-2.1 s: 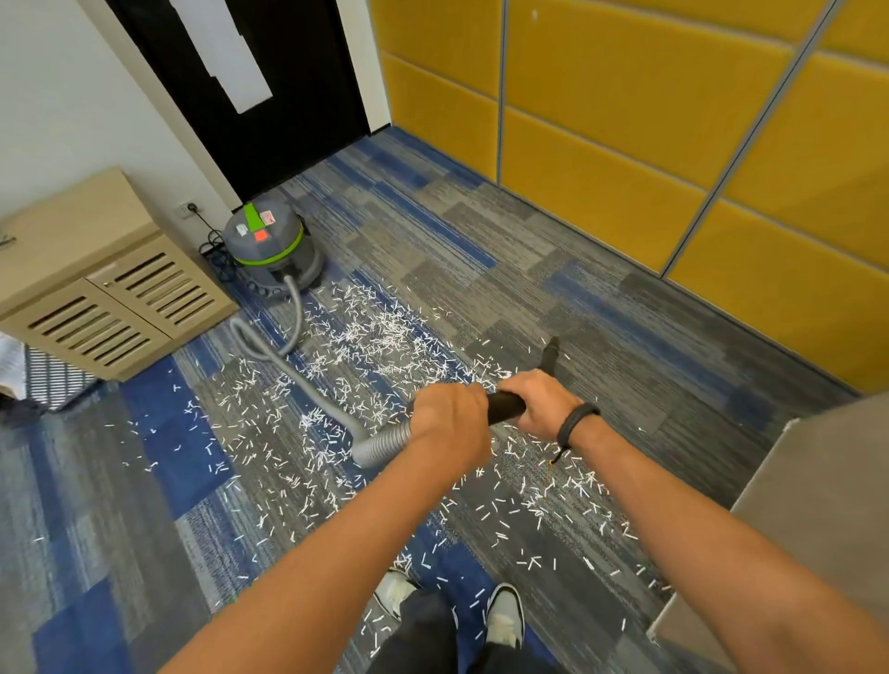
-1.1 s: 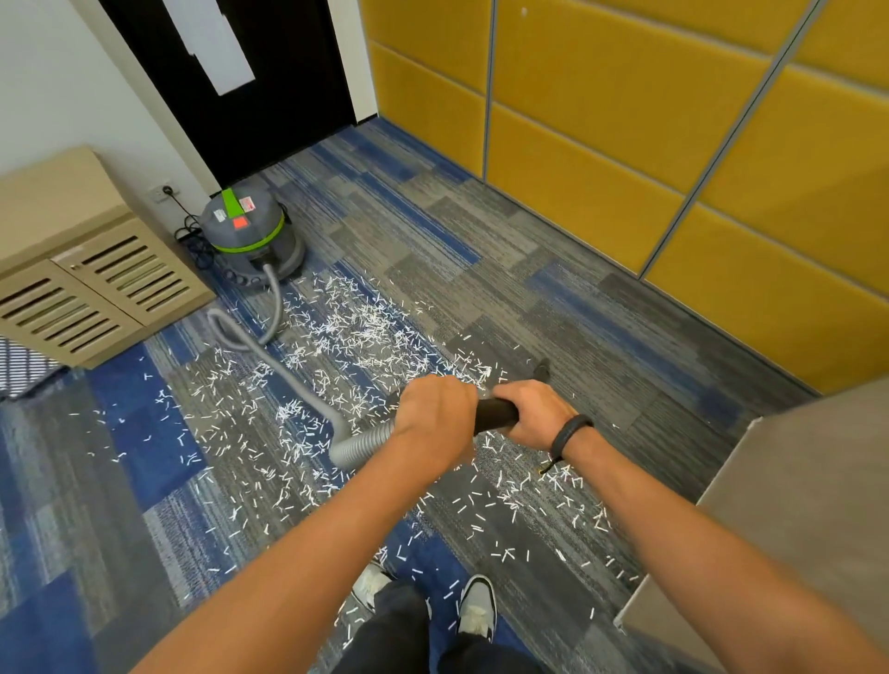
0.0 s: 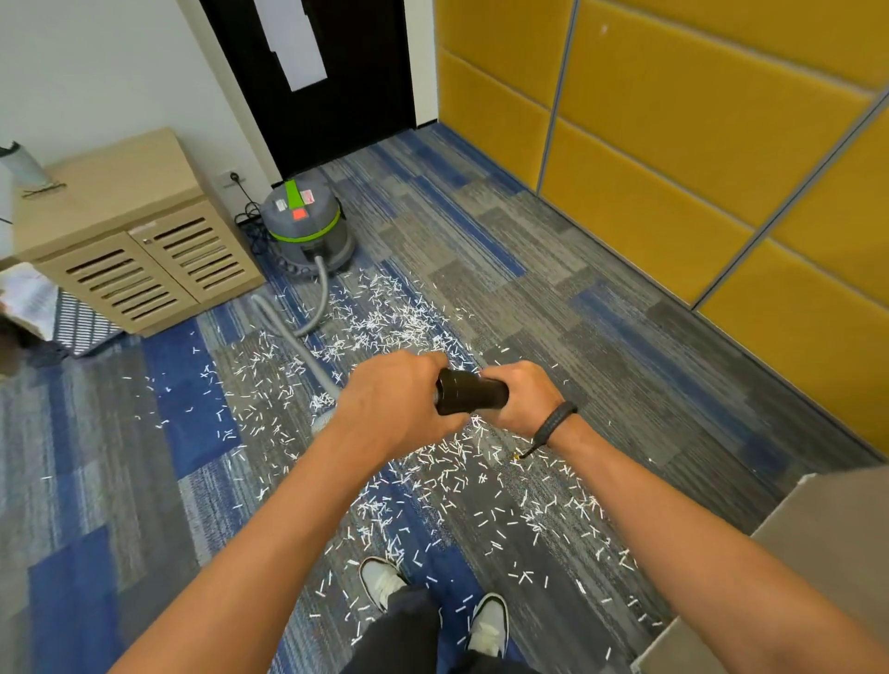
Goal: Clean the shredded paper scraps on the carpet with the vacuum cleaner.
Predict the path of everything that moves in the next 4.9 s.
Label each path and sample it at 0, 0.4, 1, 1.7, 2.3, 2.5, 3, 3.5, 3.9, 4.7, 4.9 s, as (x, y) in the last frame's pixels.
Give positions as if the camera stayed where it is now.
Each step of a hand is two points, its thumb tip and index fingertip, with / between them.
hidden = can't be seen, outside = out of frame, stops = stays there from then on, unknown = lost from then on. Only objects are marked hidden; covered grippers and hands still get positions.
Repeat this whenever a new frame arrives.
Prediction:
black vacuum wand with grey hose: (476, 392) (461, 382) (478, 406) (476, 424) (484, 432) (471, 429) (476, 458) (498, 475) (539, 490) (520, 563) (493, 584)
left hand: (468, 406)/(442, 378) (451, 397)/(427, 370) (463, 423)/(446, 396) (467, 443)/(442, 410) (475, 450)/(451, 421) (457, 444)/(432, 422) (464, 484)/(437, 449) (488, 503)/(460, 465) (531, 517)/(511, 473) (501, 604)/(481, 554) (473, 633)/(445, 582)
right hand: (483, 407)/(485, 397) (468, 395)/(468, 387) (491, 420)/(495, 411) (488, 437)/(491, 429) (499, 446)/(499, 436) (480, 441)/(481, 432) (485, 469)/(487, 458) (509, 487)/(509, 475) (551, 510)/(556, 495) (537, 580)/(542, 564) (517, 604)/(523, 592)

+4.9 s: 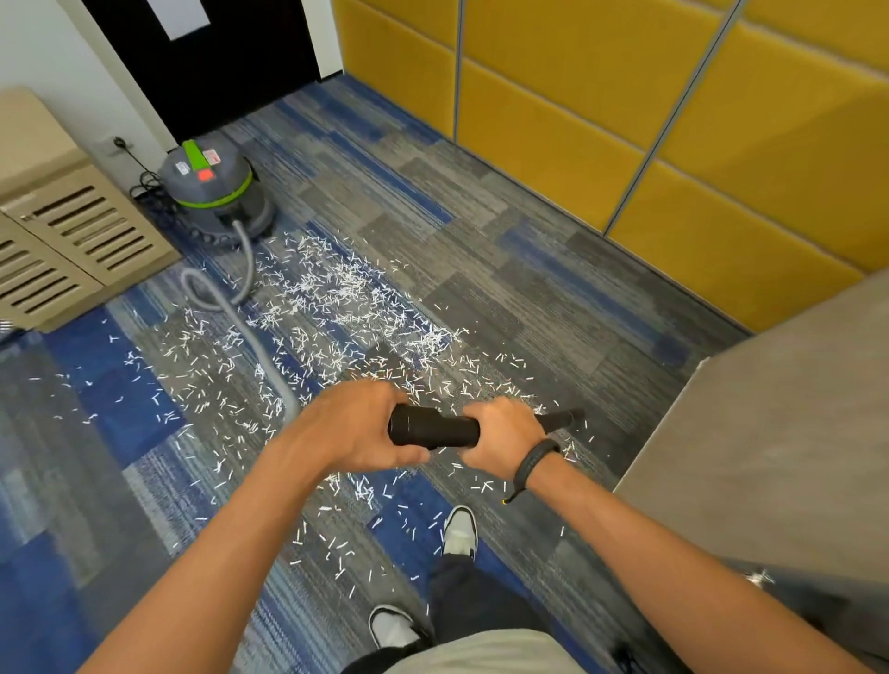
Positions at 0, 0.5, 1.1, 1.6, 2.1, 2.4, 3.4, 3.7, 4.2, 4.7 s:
black vacuum wand with grey hose: (443, 429) (394, 446) (375, 451) (387, 459) (377, 480) (371, 475) (414, 463) (424, 449) (395, 423) (401, 422)
left hand: (429, 458)/(401, 430) (370, 478)/(360, 444) (350, 478)/(342, 443) (366, 490)/(351, 446) (356, 515)/(339, 473) (353, 512)/(328, 473) (400, 490)/(378, 450) (414, 473)/(391, 436) (392, 442)/(356, 425) (391, 440)/(358, 431)
right hand: (466, 447)/(470, 437) (414, 461)/(424, 453) (393, 463)/(406, 461) (401, 471)/(409, 461) (395, 489)/(408, 481) (388, 480)/(389, 468) (432, 466)/(430, 456) (446, 459)/(447, 445) (416, 428)/(408, 417) (403, 426)/(407, 416)

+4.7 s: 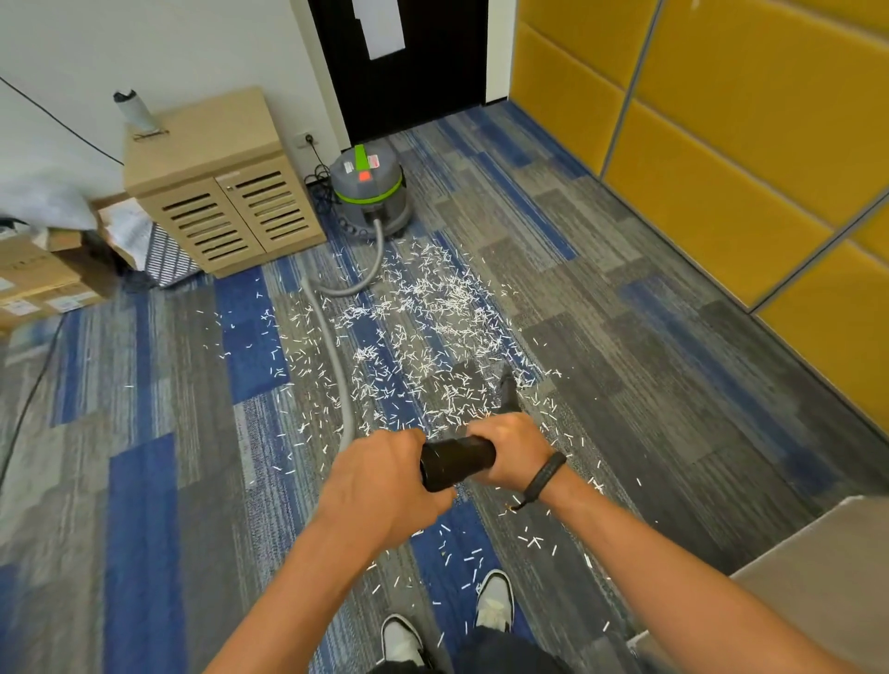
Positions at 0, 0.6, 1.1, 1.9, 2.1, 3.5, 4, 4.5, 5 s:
black vacuum wand with grey hose: (464, 459) (464, 469) (478, 473) (438, 471) (432, 485) (360, 560) (372, 581) (393, 599) (411, 617)
left hand: (449, 476)/(422, 456) (449, 496)/(418, 472) (480, 504)/(437, 470) (433, 493)/(390, 474) (430, 513)/(381, 492) (338, 608)/(297, 584) (348, 634)/(312, 596) (360, 655)/(321, 623) outside/(342, 630)
right hand: (466, 461)/(472, 453) (467, 475)/(474, 463) (479, 474)/(486, 468) (439, 474)/(453, 467) (432, 487)/(443, 480) (371, 553)/(382, 543) (380, 576)/(395, 565) (407, 599)/(415, 585) (431, 621)/(438, 607)

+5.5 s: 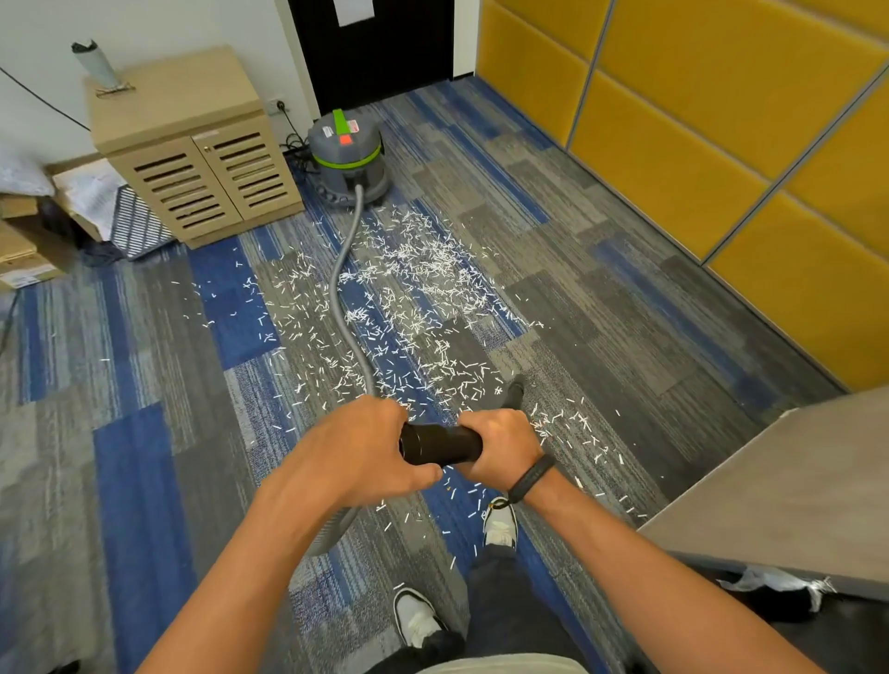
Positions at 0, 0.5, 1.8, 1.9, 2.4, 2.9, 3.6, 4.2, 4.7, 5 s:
black vacuum wand with grey hose: (449, 443) (403, 446) (450, 455) (446, 452) (439, 450) (440, 445) (459, 449) (495, 443) (486, 455) (468, 458)
left hand: (436, 468)/(397, 449) (397, 476)/(350, 462) (437, 481)/(408, 459) (429, 476)/(403, 455) (421, 469)/(407, 442) (421, 468)/(414, 433) (443, 471)/(436, 434) (484, 463)/(474, 433) (468, 476)/(465, 442) (449, 477)/(448, 446)
right hand: (454, 454)/(464, 444) (406, 454)/(416, 443) (465, 471)/(474, 459) (461, 467)/(468, 456) (454, 465)/(464, 453) (455, 462)/(467, 451) (473, 464)/(483, 452) (507, 458)/(512, 448) (499, 471)/(508, 462) (482, 473)/(492, 465)

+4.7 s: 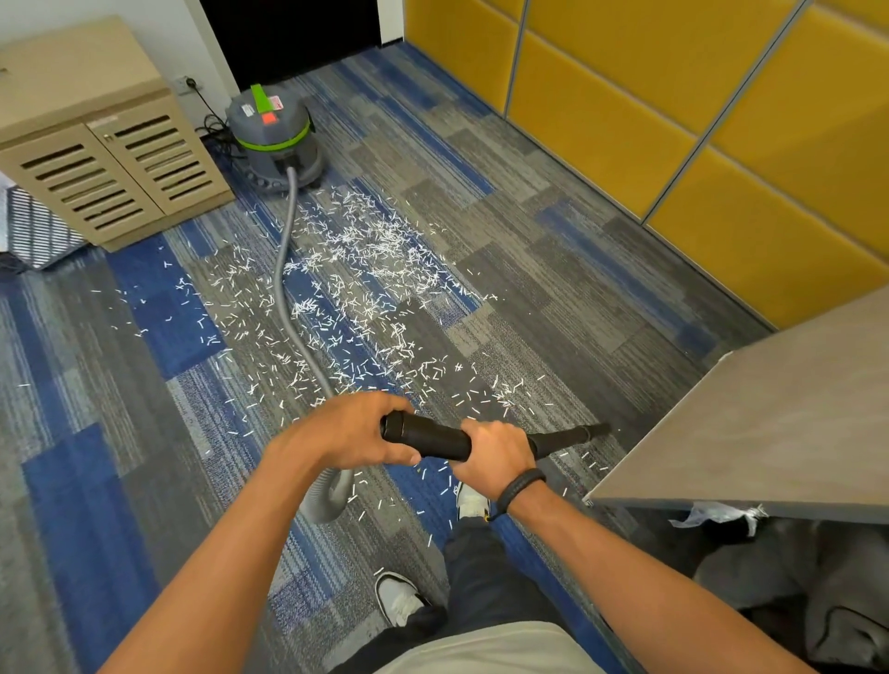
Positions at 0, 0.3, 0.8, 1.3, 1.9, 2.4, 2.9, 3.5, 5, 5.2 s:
black vacuum wand with grey hose: (438, 439) (419, 445) (383, 450) (387, 460) (343, 460) (333, 442) (372, 443) (386, 451) (392, 444) (372, 447)
left hand: (417, 464)/(413, 429) (397, 468)/(395, 436) (353, 471)/(363, 435) (355, 485)/(369, 446) (310, 486)/(323, 443) (300, 468)/(313, 422) (343, 465)/(353, 428) (354, 471)/(365, 438) (362, 477)/(354, 443) (334, 478)/(329, 446)
right hand: (453, 452)/(462, 442) (436, 457)/(445, 447) (399, 462)/(411, 451) (400, 472)/(413, 461) (362, 471)/(374, 457) (345, 454)/(362, 436) (390, 456)/(402, 445) (402, 462)/(415, 451) (412, 453)/(415, 435) (393, 456)/(398, 439)

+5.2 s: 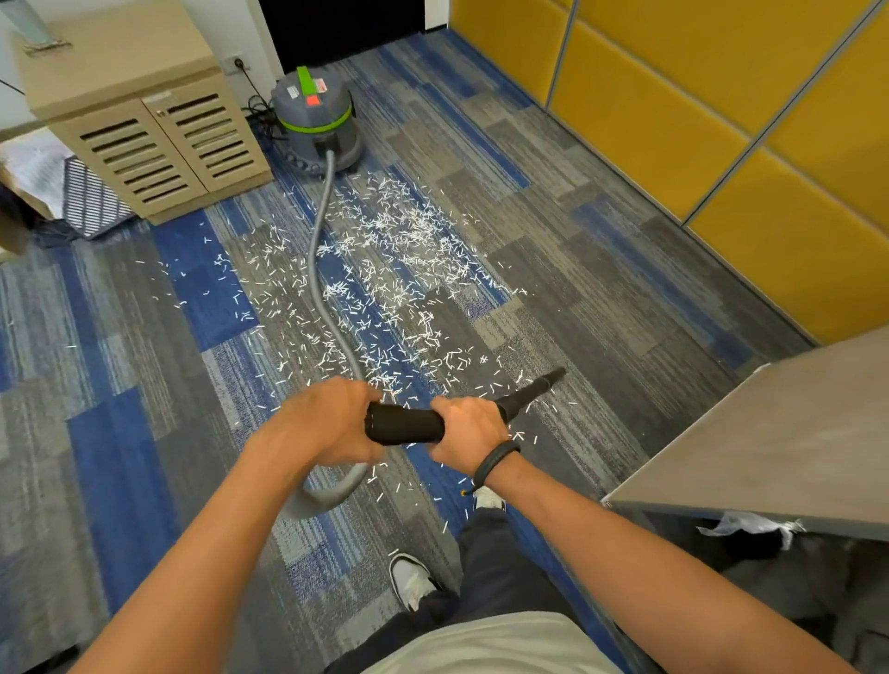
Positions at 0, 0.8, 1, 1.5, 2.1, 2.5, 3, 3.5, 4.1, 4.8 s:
black vacuum wand with grey hose: (413, 425) (365, 430) (358, 435) (348, 447) (275, 456) (269, 461) (232, 439) (302, 451) (334, 430) (339, 416)
left hand: (377, 451)/(374, 420) (334, 461)/(321, 427) (320, 467)/(313, 430) (311, 481)/(315, 439) (203, 500)/(237, 449) (204, 503)/(233, 449) (183, 487)/(178, 431) (268, 491)/(269, 438) (312, 471)/(312, 413) (309, 455)/(327, 394)
right hand: (430, 437)/(436, 421) (382, 440)/(390, 425) (374, 443)/(383, 431) (361, 454)/(375, 440) (286, 466)/(307, 443) (282, 471)/(301, 447) (250, 450)/(266, 431) (317, 461)/(335, 441) (346, 444)/(358, 420) (354, 428)/(364, 410)

